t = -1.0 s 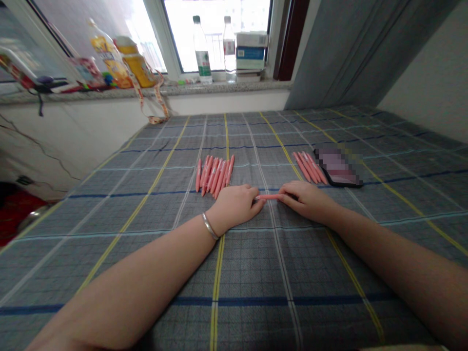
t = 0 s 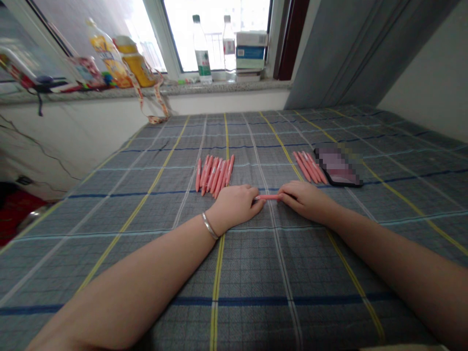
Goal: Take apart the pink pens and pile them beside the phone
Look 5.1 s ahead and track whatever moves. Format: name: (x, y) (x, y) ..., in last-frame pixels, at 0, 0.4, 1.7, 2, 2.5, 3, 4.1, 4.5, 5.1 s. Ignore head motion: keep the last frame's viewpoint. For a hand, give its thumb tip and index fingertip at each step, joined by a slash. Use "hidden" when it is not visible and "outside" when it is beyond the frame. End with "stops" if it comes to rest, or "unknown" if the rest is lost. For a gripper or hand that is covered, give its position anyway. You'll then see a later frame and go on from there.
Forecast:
right hand: (279, 196)/(280, 201) (280, 202)/(279, 198) (278, 199)/(279, 199) (278, 199)/(279, 200) (273, 205)/(268, 192) (273, 200)/(274, 197) (274, 199)/(275, 197) (277, 201)/(284, 204) (281, 190)/(279, 195)

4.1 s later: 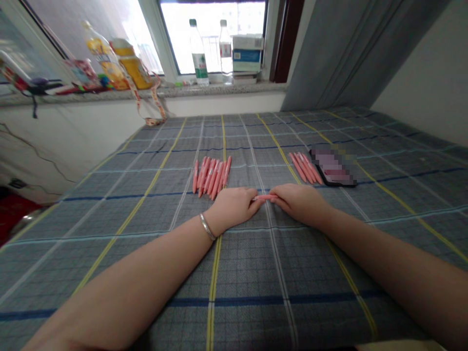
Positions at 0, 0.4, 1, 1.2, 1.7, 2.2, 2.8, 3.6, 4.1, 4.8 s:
pink pen: (262, 198) (264, 199) (264, 192) (267, 185) (259, 184) (285, 210) (289, 192) stops
left hand: (266, 201)/(253, 202) (266, 202)/(255, 205) (261, 198)/(254, 194) (255, 192)/(255, 188) (267, 190)/(269, 197) (289, 215)/(282, 229) (266, 195)/(279, 198) (263, 194)/(279, 199) (264, 196)/(277, 204) (266, 199)/(280, 207)
right hand: (270, 200)/(271, 198) (273, 202)/(280, 204) (277, 190)/(275, 195) (284, 187)/(280, 185) (271, 202)/(263, 192) (301, 171)/(305, 201) (310, 162)/(314, 182) (316, 161)/(317, 180) (323, 161)/(303, 168) (307, 164)/(306, 170)

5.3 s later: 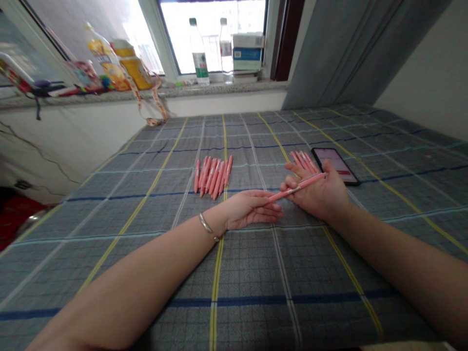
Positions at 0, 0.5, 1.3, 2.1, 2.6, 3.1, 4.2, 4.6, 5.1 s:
pink pen: (296, 188) (295, 192) (298, 194) (297, 193) (296, 184) (298, 156) (295, 165) stops
pink pen: (229, 171) (229, 171) (229, 171) (229, 171) (229, 171) (229, 171) (229, 170) (234, 172) (249, 183)
left hand: (270, 200)/(281, 199) (273, 206)/(282, 204) (276, 207)/(282, 205) (276, 207)/(282, 203) (274, 202)/(281, 201) (271, 199)/(281, 201) (240, 185)/(241, 179) (247, 187)/(243, 185) (257, 196)/(260, 192)
right hand: (324, 158)/(292, 163) (320, 160)/(303, 173) (322, 160)/(300, 176) (327, 157)/(297, 173) (272, 197)/(267, 199) (306, 165)/(302, 158) unknown

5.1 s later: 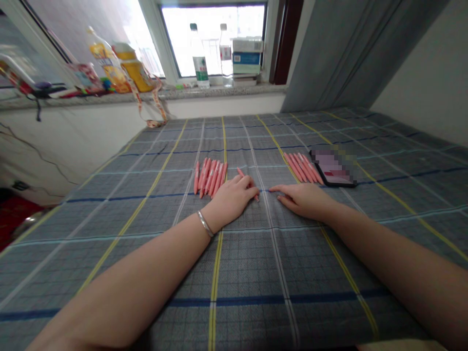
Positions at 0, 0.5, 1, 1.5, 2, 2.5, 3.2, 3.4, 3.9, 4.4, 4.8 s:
pink pen: (248, 184) (254, 187) (258, 195) (263, 198) (263, 198) (263, 205) (260, 195) (258, 194) (259, 197) stops
left hand: (256, 197)/(258, 193) (257, 201)/(258, 199) (261, 201)/(264, 198) (266, 205)/(267, 198) (262, 202)/(260, 199) (270, 207)/(255, 209) (265, 200)/(257, 199) (258, 197)/(253, 198) (263, 201)/(252, 199) (263, 202)/(250, 202) (263, 203)/(250, 202)
right hand: (280, 198)/(270, 190) (278, 198)/(270, 184) (274, 199)/(271, 198) (271, 207)/(273, 207) (270, 202)/(277, 205) (269, 210)/(278, 209) (271, 198)/(273, 199) (274, 196)/(274, 196) (273, 199)/(279, 199) stops

